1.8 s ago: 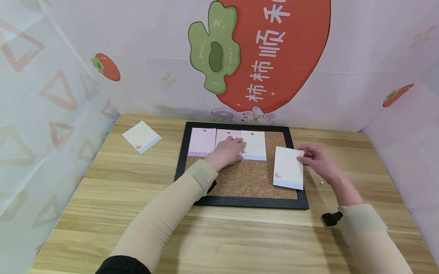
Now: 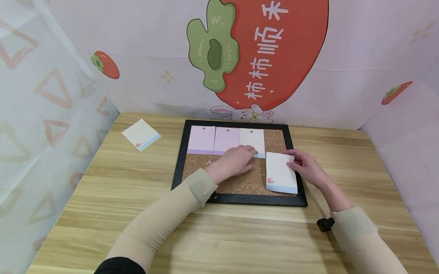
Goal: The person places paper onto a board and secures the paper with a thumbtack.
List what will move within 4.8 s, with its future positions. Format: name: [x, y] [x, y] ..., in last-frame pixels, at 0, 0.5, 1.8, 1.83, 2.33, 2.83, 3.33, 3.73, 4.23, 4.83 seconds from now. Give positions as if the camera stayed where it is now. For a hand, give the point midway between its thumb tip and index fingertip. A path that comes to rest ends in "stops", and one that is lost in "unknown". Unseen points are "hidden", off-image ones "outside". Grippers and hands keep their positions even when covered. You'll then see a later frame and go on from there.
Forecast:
left hand: [253, 160] [257, 167] [268, 177] stops
right hand: [283, 159] [281, 161] [287, 170] [287, 170] [310, 161] [323, 172] [321, 180] stops

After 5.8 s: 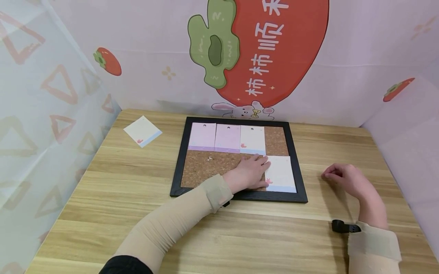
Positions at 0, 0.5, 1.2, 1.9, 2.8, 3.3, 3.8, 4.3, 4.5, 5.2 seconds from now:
small metal thumbtack: [322, 177] [322, 175] [321, 172] [325, 170] [324, 173] [322, 174] [323, 176] [327, 169] [328, 168] [325, 172]

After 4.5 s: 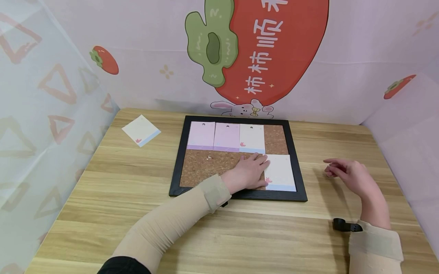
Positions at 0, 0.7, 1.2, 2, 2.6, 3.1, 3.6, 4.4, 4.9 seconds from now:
small metal thumbtack: [328, 167] [325, 170] [324, 170] [321, 170] [319, 168] [317, 167] [310, 168] [307, 168] [304, 167]
right hand: [326, 167] [324, 171] [323, 171] [321, 172] [319, 168] [316, 167] [309, 168] [306, 169] [304, 167]

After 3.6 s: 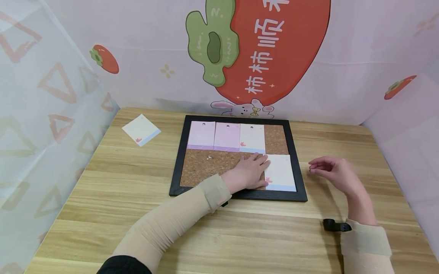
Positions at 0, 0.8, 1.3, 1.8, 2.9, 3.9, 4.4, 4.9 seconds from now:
small metal thumbtack: [310, 168] [307, 168] [305, 167] [300, 164] [280, 159] [276, 158] stops
right hand: [309, 168] [306, 169] [304, 167] [298, 164] [277, 158] [274, 157] stops

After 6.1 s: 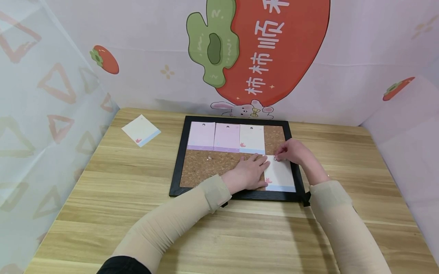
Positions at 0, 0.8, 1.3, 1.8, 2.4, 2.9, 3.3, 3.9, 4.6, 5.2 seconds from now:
right hand: [274, 158] [274, 158] [274, 159] [279, 157] [287, 168] [286, 173] stops

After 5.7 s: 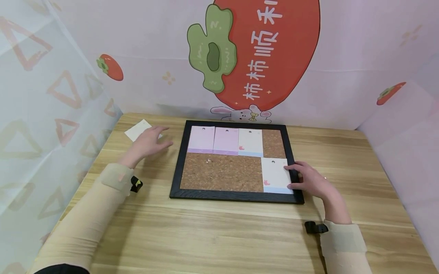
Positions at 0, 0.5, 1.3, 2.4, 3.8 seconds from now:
left hand: [166, 135] [146, 132] [134, 137] [138, 137] [135, 135]

